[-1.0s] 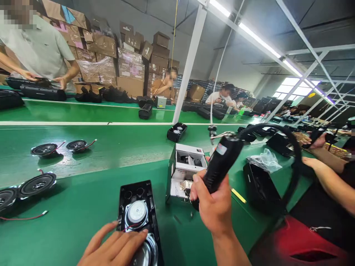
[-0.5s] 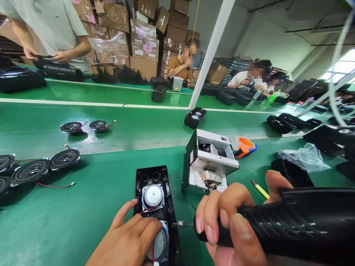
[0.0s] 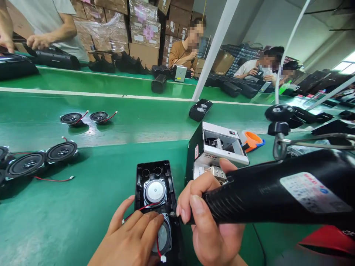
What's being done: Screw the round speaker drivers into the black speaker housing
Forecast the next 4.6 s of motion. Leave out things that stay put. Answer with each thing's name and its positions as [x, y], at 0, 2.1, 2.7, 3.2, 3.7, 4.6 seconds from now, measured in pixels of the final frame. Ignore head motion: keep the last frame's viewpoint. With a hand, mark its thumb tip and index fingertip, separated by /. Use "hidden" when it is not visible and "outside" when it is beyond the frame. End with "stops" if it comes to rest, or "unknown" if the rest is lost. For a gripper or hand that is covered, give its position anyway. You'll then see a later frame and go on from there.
black electric screwdriver: [277, 192] outside outside [282, 239] [289, 246] hidden
black speaker housing with round drivers: [156, 211] [160, 209] [162, 213] [162, 214] [163, 213] [158, 190]
left hand: [138, 252]/[166, 223] [146, 225]/[167, 213] [147, 234]/[166, 216] [148, 232]/[168, 214] [148, 233]/[168, 217] [169, 184]/[188, 185]
right hand: [196, 192]/[223, 163] [265, 164]/[337, 144] [257, 249]/[320, 211] [206, 215]/[233, 189] [190, 232]/[195, 222] [329, 193]/outside

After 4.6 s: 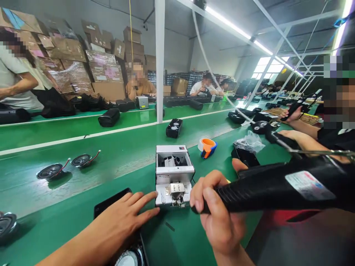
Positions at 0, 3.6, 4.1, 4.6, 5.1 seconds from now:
black electric screwdriver: [277, 188] [158, 180] [149, 197] [165, 179] [168, 178]
black speaker housing with round drivers: [122, 233] hidden hidden hidden outside
right hand: [208, 186]/[228, 165] [123, 212]/[127, 202] [116, 227]/[126, 208] [130, 206]/[137, 189] [133, 203]/[143, 181]

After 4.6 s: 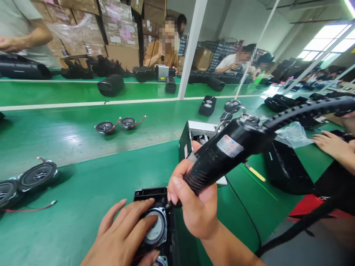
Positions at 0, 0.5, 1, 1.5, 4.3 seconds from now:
black electric screwdriver: [219, 157] [219, 156] [204, 152] [200, 146] [169, 155]
black speaker housing with round drivers: hidden [153, 232] [157, 232] [157, 230] [144, 211]
right hand: [172, 178]/[181, 162] [173, 175]/[185, 154] [168, 172]/[186, 144] [170, 165]/[186, 140] [149, 177]/[155, 163]

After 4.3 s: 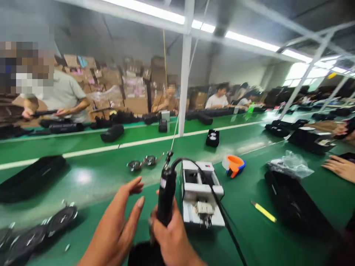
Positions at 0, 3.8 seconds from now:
black electric screwdriver: [166, 196] [244, 212]
black speaker housing with round drivers: [143, 255] outside
left hand: [142, 198]/[145, 181] [138, 264]/outside
right hand: [148, 219]/[155, 204] [207, 221]/[220, 196]

